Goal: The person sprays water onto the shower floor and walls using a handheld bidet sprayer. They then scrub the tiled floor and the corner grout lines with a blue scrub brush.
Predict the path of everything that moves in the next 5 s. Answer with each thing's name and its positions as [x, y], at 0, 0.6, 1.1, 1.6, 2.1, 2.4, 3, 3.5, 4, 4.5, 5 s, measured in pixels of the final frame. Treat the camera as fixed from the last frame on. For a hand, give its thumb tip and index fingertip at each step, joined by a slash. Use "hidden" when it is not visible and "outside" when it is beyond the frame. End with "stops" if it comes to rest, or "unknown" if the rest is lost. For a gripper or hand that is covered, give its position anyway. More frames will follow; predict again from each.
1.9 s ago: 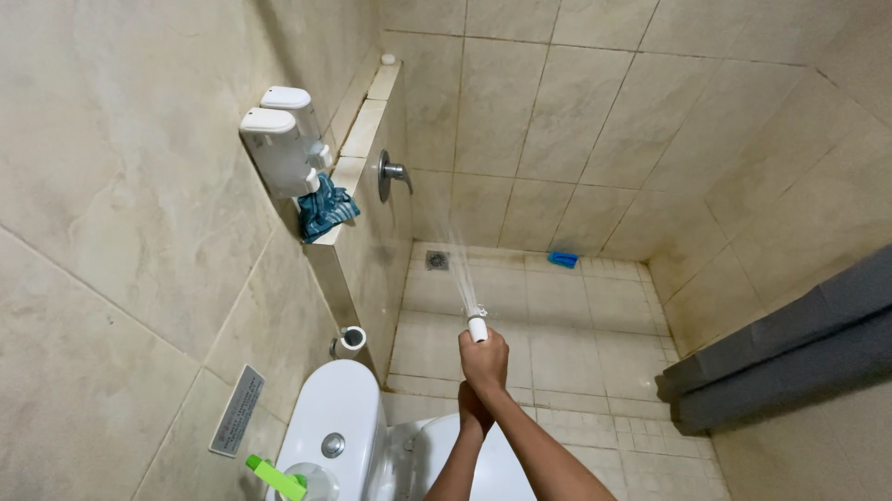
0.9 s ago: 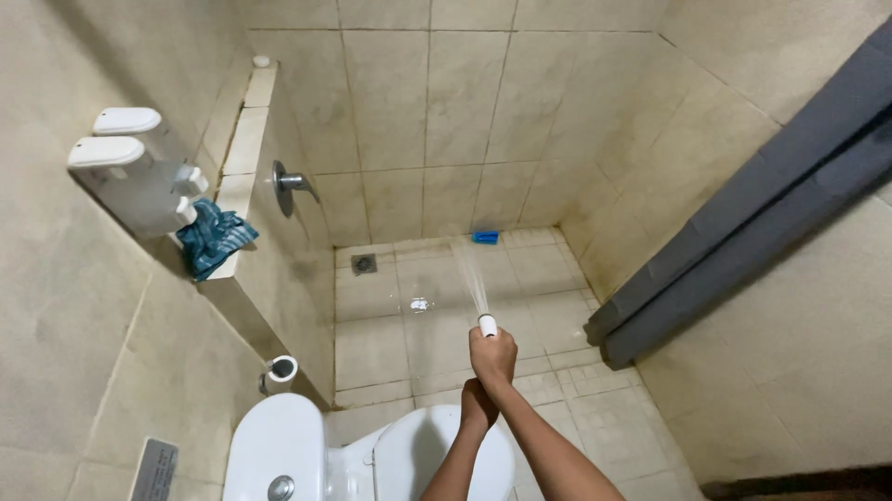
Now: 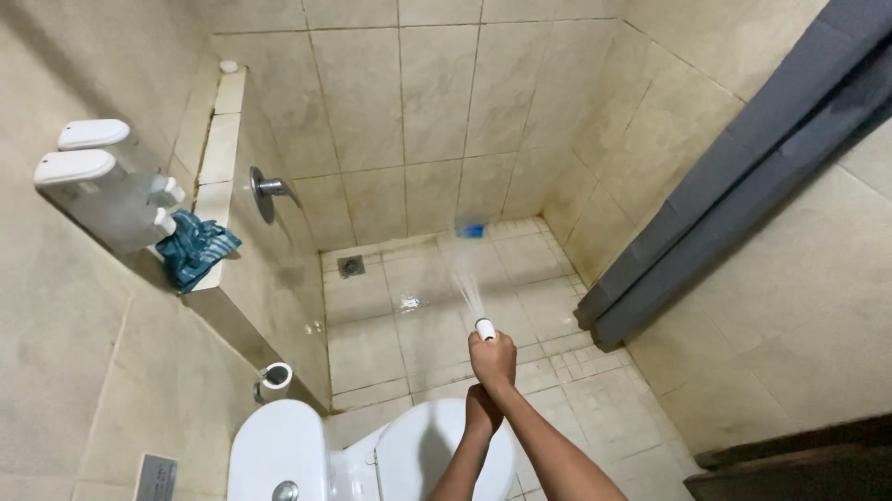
white handheld bidet sprayer with hose: [485, 331] [432, 350] [407, 358] [403, 356] [404, 375] [389, 380] [400, 379] [456, 364] [519, 362] [586, 367] [594, 346]
left hand: [502, 393]/[500, 401] [462, 408]/[464, 418] [442, 415]/[445, 423] [435, 412]/[434, 423] [445, 421]/[444, 431] [433, 424]/[432, 434] [439, 426]/[437, 434] [485, 421]/[481, 430] [531, 425]/[527, 435] [589, 431]/[585, 441] [594, 409]/[590, 418]
right hand: [475, 334]/[479, 350] [423, 360]/[429, 372] [398, 368]/[405, 376] [394, 365]/[401, 382] [398, 384]/[403, 400] [383, 387]/[386, 401] [393, 386]/[400, 402] [447, 365]/[456, 376] [509, 359]/[512, 376] [579, 361]/[581, 378] [585, 341]/[586, 358]

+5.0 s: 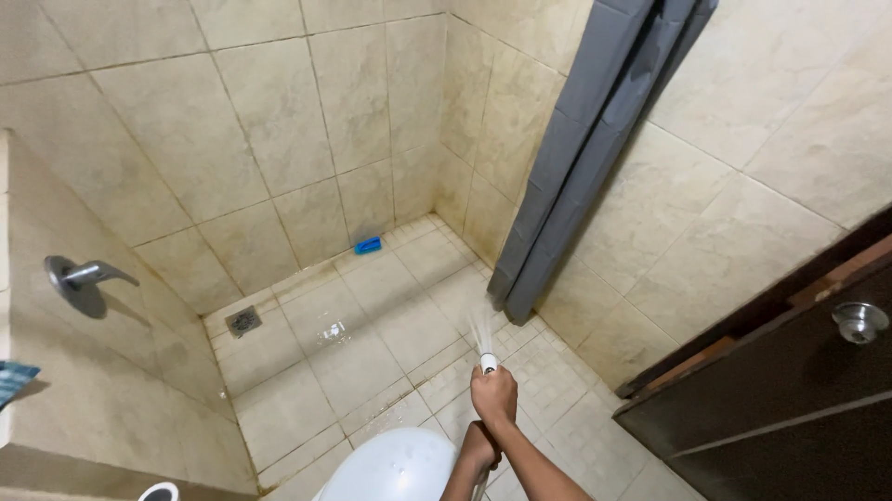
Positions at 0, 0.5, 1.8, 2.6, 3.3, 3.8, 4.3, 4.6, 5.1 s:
white handheld bidet sprayer with hose: [489, 363] [425, 360] [287, 426] [250, 491] outside outside outside outside outside
left hand: [505, 427]/[502, 439] [454, 419]/[453, 432] [351, 461]/[353, 477] outside outside outside outside outside outside
right hand: [477, 365]/[484, 380] [411, 364]/[423, 378] [269, 447]/[288, 456] outside outside outside outside outside outside

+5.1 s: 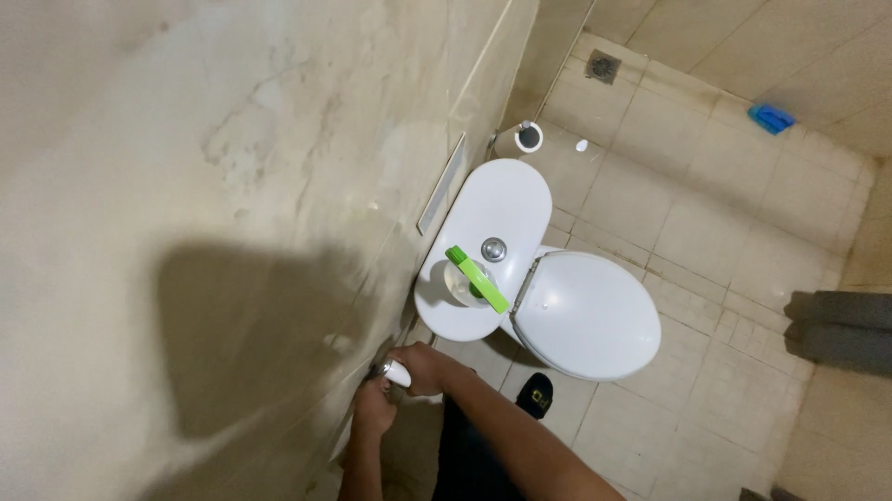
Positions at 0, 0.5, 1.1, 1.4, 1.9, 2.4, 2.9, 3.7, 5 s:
white handheld bidet sprayer with hose: [396, 373] [388, 382] [383, 400] [382, 406] [381, 401] [385, 392] [386, 376] hidden hidden
left hand: [387, 400]/[388, 386] [387, 388]/[381, 382] [387, 399]/[375, 387] [381, 392]/[381, 386] [383, 394]/[380, 388] [383, 387]/[381, 382] [381, 374]/[370, 355] [563, 363]/[563, 338] [890, 230]/outside
right hand: [404, 391]/[387, 370] [391, 403]/[377, 382] [388, 407]/[375, 380] [402, 422]/[376, 394] [391, 417]/[379, 395] [394, 400]/[389, 386] [404, 384]/[397, 355] [633, 371]/[622, 345] outside

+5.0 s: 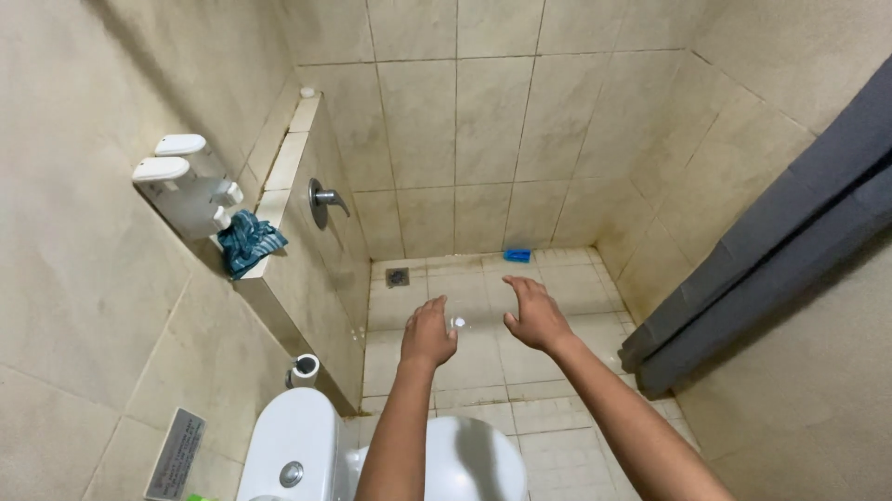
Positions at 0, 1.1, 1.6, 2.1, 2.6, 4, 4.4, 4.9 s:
left hand: [452, 330]/[441, 294] [439, 282]/[413, 267] [452, 209]/[431, 194] [428, 185]/[402, 173] [411, 220]/[378, 211] [376, 168]/[352, 158] [374, 173]/[348, 167] [353, 181]/[329, 174]
right hand: [508, 315]/[506, 278] [481, 248]/[465, 224] [482, 186]/[471, 165] [439, 164]/[423, 145] [411, 190]/[388, 177] [390, 137]/[372, 124] [380, 138]/[362, 125] [365, 145]/[348, 133]

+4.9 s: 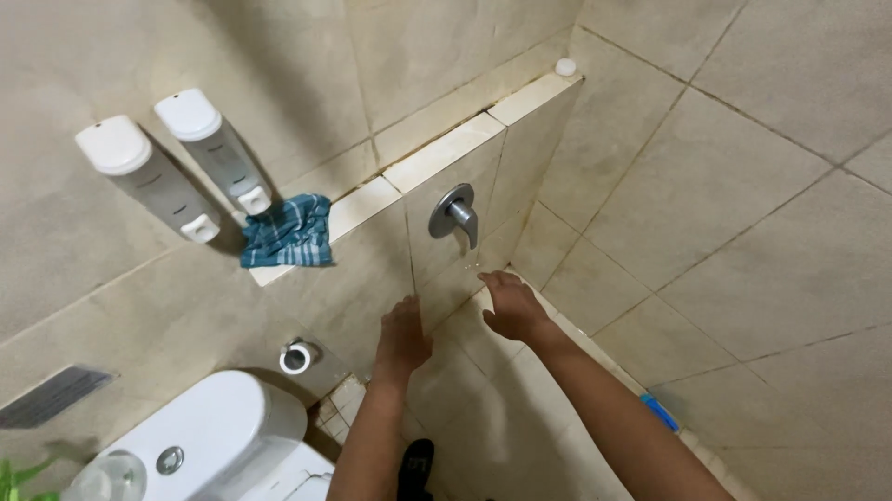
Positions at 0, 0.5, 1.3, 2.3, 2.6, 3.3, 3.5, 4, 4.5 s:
left hand: [429, 336]/[414, 296] [467, 304]/[462, 266] [551, 324]/[558, 289] [728, 403]/[752, 373] [764, 426]/[790, 399] [863, 480]/[882, 452] [862, 469]/[880, 442] [837, 468]/[842, 439] [839, 472]/[845, 442]
right hand: [486, 315]/[483, 274] [543, 308]/[552, 274] [673, 369]/[685, 333] outside/[886, 496] outside outside outside outside [879, 500]/outside

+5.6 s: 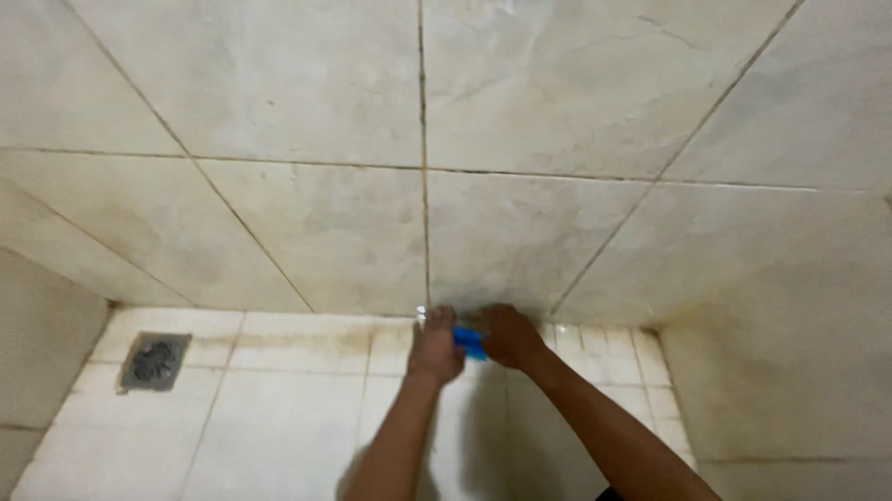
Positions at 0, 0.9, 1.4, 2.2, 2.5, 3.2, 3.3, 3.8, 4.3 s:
blue scrub brush: [468, 342] [468, 342] [457, 352] [445, 378] [442, 394] [463, 408] [462, 409] [465, 386] [467, 366]
left hand: [460, 346]/[448, 302] [453, 379]/[446, 342] [419, 393]/[408, 355] [424, 389]/[420, 355] [422, 394]/[424, 371] [456, 417]/[459, 409] [456, 417]/[459, 411] [449, 391]/[451, 392] [449, 368]/[451, 370]
right hand: [482, 332]/[476, 308] [480, 362]/[480, 339] [462, 370]/[463, 341] [448, 392]/[444, 377] [451, 402]/[443, 389] [474, 414]/[474, 414] [472, 417]/[474, 417] [467, 389]/[469, 390] [474, 369]/[472, 367]

